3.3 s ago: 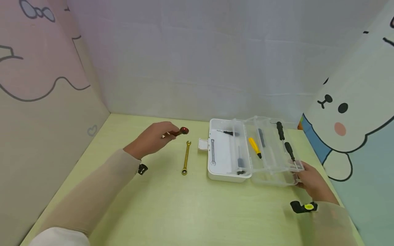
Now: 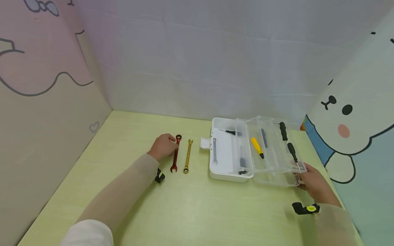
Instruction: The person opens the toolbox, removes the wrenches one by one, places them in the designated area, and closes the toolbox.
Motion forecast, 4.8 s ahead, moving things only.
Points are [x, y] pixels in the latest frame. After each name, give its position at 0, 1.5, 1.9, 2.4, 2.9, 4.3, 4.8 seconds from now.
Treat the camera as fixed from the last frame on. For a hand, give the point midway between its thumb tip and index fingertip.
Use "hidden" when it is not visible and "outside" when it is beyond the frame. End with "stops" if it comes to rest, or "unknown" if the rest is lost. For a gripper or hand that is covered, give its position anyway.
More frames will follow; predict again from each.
silver combination wrench: [215, 151] [215, 151] hidden hidden hidden hidden [227, 159]
left hand: [176, 144] [226, 141] [229, 147] [229, 149] [222, 149] [221, 153] [223, 153]

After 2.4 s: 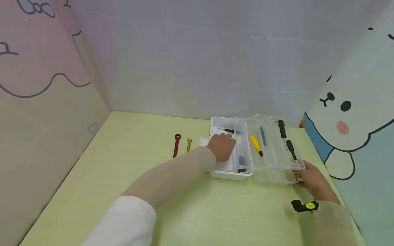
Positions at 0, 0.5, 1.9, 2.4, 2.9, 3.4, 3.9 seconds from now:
silver combination wrench: hidden hidden hidden [225, 158] [227, 151] [225, 146] [223, 131]
left hand: [227, 147] [221, 148] [220, 152] [222, 152] [220, 148] [221, 149] [220, 136]

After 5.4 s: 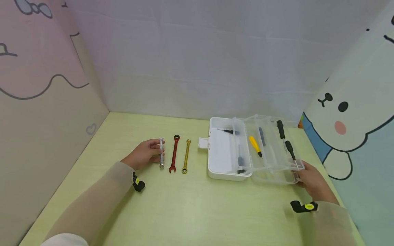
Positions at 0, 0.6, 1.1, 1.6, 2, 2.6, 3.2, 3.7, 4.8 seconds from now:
left hand: [163, 148] [159, 146] [158, 149] [158, 149] [158, 147] [180, 153] [199, 161] [211, 165] [213, 163]

